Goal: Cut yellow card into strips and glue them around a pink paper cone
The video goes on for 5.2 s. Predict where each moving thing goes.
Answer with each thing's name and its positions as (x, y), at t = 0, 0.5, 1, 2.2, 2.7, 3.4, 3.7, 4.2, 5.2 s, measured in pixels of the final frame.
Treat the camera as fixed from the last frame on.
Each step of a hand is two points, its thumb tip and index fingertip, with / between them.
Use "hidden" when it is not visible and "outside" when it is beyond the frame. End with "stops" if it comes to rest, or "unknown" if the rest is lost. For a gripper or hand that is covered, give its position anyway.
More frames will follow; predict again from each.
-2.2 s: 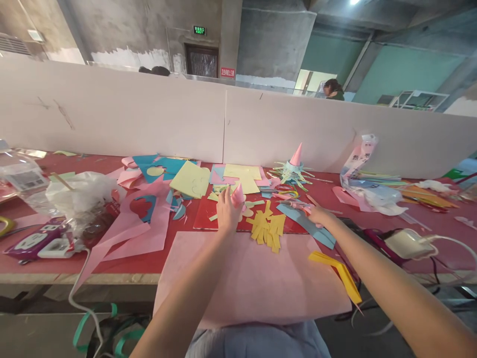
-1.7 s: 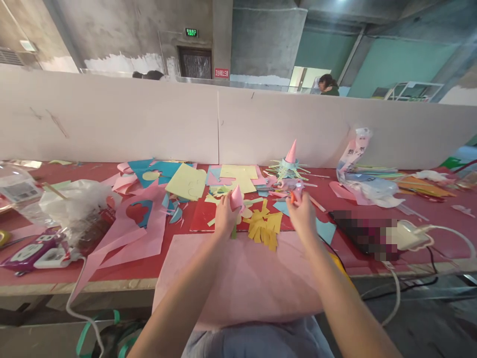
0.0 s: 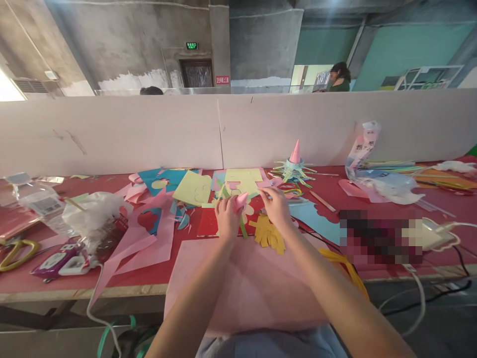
pink paper cone with paper strips: (239, 203) (243, 203) (240, 202) (239, 201) (234, 202) (224, 195) (226, 197) (227, 198) (241, 207)
small pink and blue glue gun: (273, 212) (267, 211) (267, 211) (280, 211) (281, 212) (282, 212) (280, 212) (279, 212) (287, 205)
left hand: (239, 207)/(238, 196) (240, 208)/(240, 197) (240, 209)/(238, 196) (239, 206)/(234, 195) (238, 211)/(228, 196) (232, 205)/(224, 194) unknown
right hand: (262, 192)/(257, 189) (229, 184)/(228, 187) (256, 178)/(254, 170) (289, 206)/(284, 206) (292, 208)/(290, 209) (294, 209)/(292, 209) (288, 213)/(292, 211) (282, 213)/(287, 215) (289, 206)/(290, 207)

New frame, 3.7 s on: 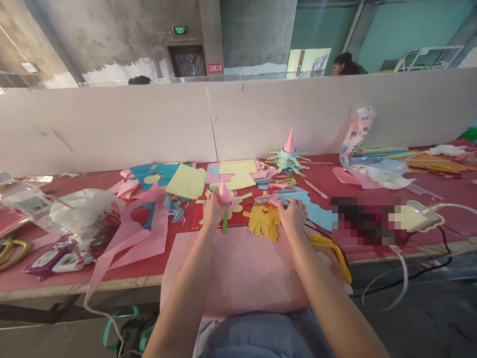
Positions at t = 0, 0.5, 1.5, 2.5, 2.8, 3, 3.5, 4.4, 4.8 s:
pink paper cone with paper strips: (219, 188) (221, 190) (235, 198) stops
small pink and blue glue gun: (274, 201) (273, 201) (279, 194) (285, 192) (284, 192) (284, 191) (283, 192) (277, 195) (271, 198)
yellow card strip: hidden hidden hidden hidden hidden hidden (252, 223) (239, 212) (235, 209)
right hand: (281, 202)/(286, 200) (275, 202)/(281, 204) (282, 195)/(283, 196) (286, 194)/(286, 195) (285, 195)/(285, 196) (285, 195)/(285, 196) (285, 195)/(283, 197) (271, 200)/(280, 199) (269, 207)/(276, 197)

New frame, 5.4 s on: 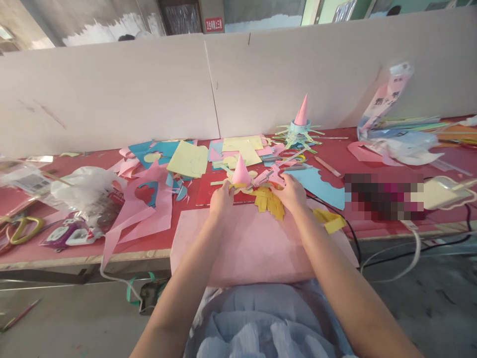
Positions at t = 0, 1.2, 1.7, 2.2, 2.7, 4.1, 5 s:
small pink and blue glue gun: (271, 176) (269, 176) (269, 176) (268, 177) (278, 172) (282, 172) (284, 174)
left hand: (232, 188)/(233, 188) (236, 187)/(240, 181) (236, 186)/(239, 182) (237, 186)/(239, 183) (239, 189)/(242, 186) (249, 203)/(250, 200) (253, 201)/(253, 190)

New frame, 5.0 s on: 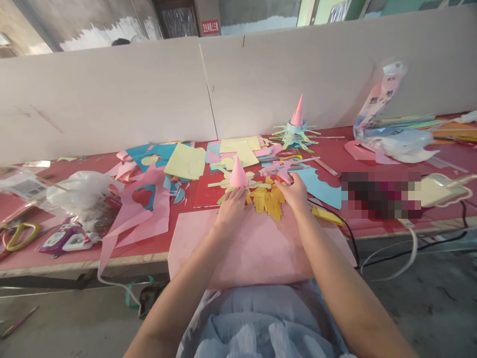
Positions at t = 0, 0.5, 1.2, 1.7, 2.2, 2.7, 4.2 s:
left hand: (250, 202)/(250, 190) (252, 203)/(251, 194) (259, 205)/(250, 191) (259, 205)/(251, 193) (260, 206)/(251, 192) (254, 201)/(248, 190) (246, 201)/(249, 198)

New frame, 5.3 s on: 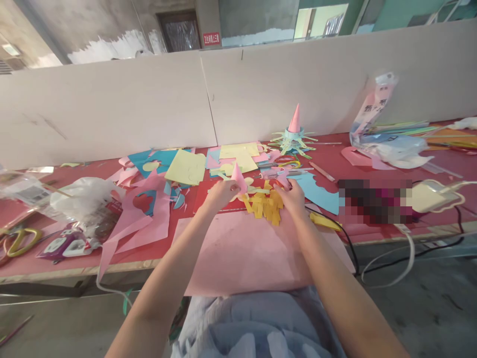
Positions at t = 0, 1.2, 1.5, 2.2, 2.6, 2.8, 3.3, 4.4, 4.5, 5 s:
yellow card strip: hidden (234, 201) (234, 203) (234, 203) (234, 203) (233, 202) hidden hidden hidden (217, 180)

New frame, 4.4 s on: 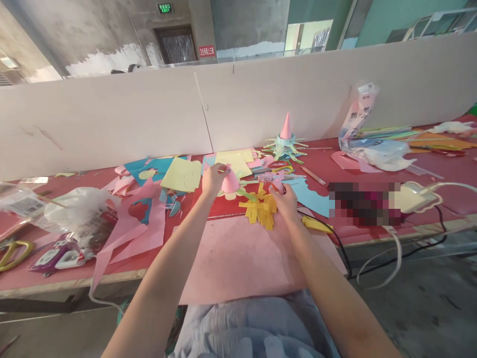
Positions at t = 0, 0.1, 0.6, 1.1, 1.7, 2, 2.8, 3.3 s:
yellow card strip: hidden hidden hidden hidden hidden hidden (242, 206) (227, 206)
left hand: (228, 171)/(228, 168) (228, 171)/(225, 166) (241, 203)/(242, 201) (260, 213)/(264, 204) (264, 216)/(266, 203) (265, 217)/(266, 203) (239, 192)/(245, 190) (217, 192)/(219, 200)

